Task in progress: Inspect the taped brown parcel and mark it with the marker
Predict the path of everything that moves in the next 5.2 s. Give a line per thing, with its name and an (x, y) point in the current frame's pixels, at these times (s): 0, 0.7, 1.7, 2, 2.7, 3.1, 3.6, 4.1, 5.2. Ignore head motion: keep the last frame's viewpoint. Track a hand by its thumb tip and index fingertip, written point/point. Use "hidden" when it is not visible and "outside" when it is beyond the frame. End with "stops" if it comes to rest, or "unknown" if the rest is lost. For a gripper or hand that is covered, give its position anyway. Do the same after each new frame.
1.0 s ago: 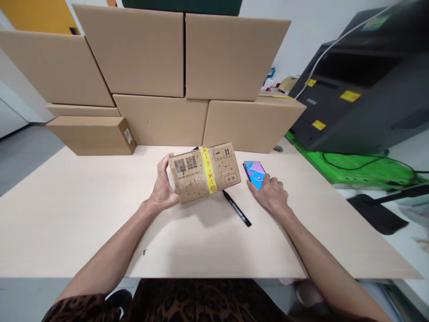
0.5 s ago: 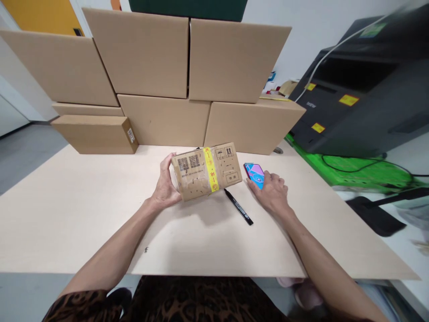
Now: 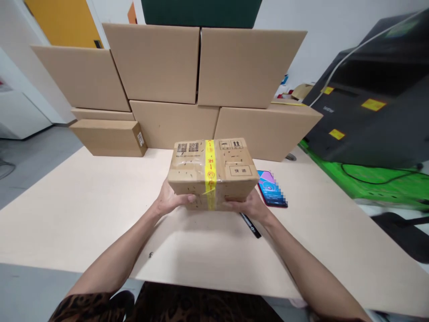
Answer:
brown parcel with yellow tape: (212, 173) (219, 170) (226, 159) (221, 164) (235, 177) (230, 171) (212, 174) (218, 180) (224, 186)
left hand: (196, 199)/(192, 167) (191, 184)/(199, 168) (196, 190)/(173, 158) (200, 202)/(183, 168) (200, 208)/(213, 216) (202, 216)/(187, 168) (192, 179)/(187, 165) (202, 188)/(183, 166) (207, 192)/(187, 169)

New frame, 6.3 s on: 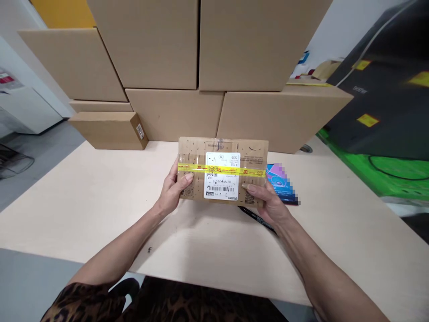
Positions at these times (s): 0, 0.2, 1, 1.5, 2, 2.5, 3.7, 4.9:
brown parcel with yellow tape: (223, 172) (216, 179) (212, 186) (227, 172) (227, 171) (224, 165) (220, 168) (218, 169)
left hand: (193, 174)/(189, 154) (205, 191)/(196, 160) (214, 210)/(231, 198) (212, 206)/(223, 196) (215, 204)/(220, 189) (199, 207)/(194, 176) (195, 187)/(184, 155) (201, 194)/(206, 169)
right hand: (242, 185)/(242, 166) (236, 194)/(243, 162) (232, 203)/(241, 168) (244, 181)/(247, 169) (245, 181)/(246, 168) (259, 173)/(248, 167) (249, 173)/(239, 171) (247, 178)/(232, 174)

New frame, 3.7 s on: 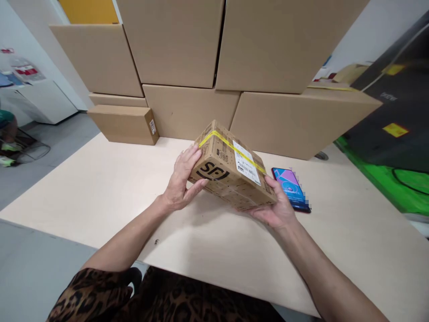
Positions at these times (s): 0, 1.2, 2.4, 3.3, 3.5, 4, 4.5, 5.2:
brown parcel with yellow tape: (232, 168) (229, 168) (231, 182) (230, 170) (225, 168) (222, 169) (229, 172) (232, 174)
left hand: (205, 185)/(199, 152) (210, 192)/(218, 168) (213, 200)/(201, 159) (208, 180)/(194, 157) (207, 174)/(194, 160) (206, 168)/(205, 169) (206, 168)/(212, 170) (231, 224)/(231, 178)
right hand: (260, 176)/(250, 173) (258, 181)/(242, 175) (265, 208)/(273, 181) (247, 195)/(252, 179) (237, 205)/(231, 191) (232, 209)/(225, 198) (247, 190)/(242, 172) (245, 191)/(247, 173)

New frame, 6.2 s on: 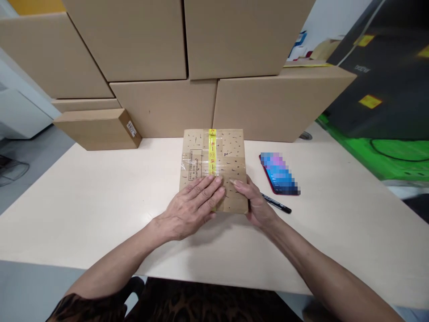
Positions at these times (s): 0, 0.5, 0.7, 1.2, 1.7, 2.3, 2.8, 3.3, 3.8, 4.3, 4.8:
brown parcel with yellow tape: (213, 171) (206, 181) (208, 180) (219, 173) (202, 156) (212, 175) (218, 183) (213, 185) (219, 175) (217, 175) (186, 157)
left hand: (216, 213)/(228, 187) (204, 205)/(194, 157) (209, 215)/(208, 169) (193, 181)/(164, 146) (191, 186)/(159, 143) (201, 196)/(220, 192) (197, 184)/(189, 152) (179, 171)/(187, 153) (182, 194)/(182, 146) (180, 192)/(177, 144) (164, 163)/(140, 129)
right hand: (231, 180)/(228, 170) (225, 195)/(221, 172) (226, 191)/(221, 174) (236, 183)/(232, 172) (241, 174)/(232, 166) (240, 169)/(229, 168) (234, 186)/(241, 162) (234, 199)/(249, 152) (235, 196)/(256, 147) (231, 202)/(257, 149) (243, 202)/(236, 185)

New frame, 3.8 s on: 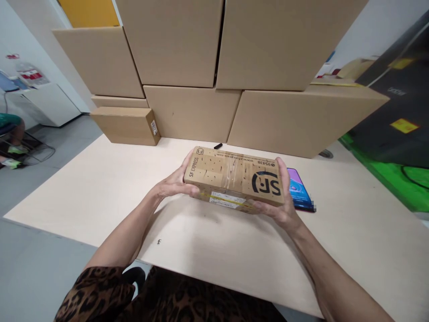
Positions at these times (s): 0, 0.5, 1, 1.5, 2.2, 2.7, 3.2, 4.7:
brown parcel with yellow tape: (235, 179) (233, 179) (205, 157) (210, 165) (220, 170) (222, 166) (234, 185) (202, 163)
black marker: (293, 215) (293, 215) (293, 215) (280, 213) (283, 209) (285, 205) stops
left hand: (199, 191)/(201, 147) (197, 189)/(197, 145) (187, 160)/(165, 127) (190, 158)/(175, 137) (189, 168)/(181, 138) (198, 178)/(184, 139) (216, 222)/(200, 161) (181, 154)/(186, 155)
right hand: (250, 201)/(275, 157) (245, 206)/(275, 158) (254, 210)/(248, 192) (263, 184)/(259, 185) (241, 177)/(253, 138) (235, 179)/(239, 147) (222, 207)/(223, 164) (222, 182)/(224, 152)

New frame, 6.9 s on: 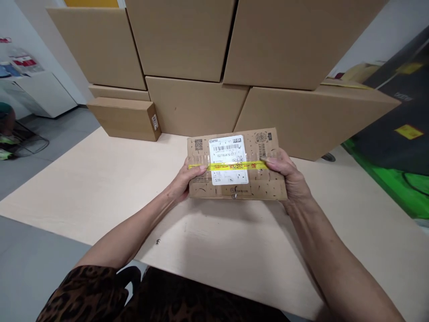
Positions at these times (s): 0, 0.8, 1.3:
brown parcel with yellow tape: (236, 165) (242, 169) (224, 150)
left hand: (210, 166)/(207, 151) (202, 161)/(205, 150) (189, 148)/(200, 141)
right hand: (262, 158)/(261, 143) (261, 163)/(267, 135) (244, 175)/(249, 147)

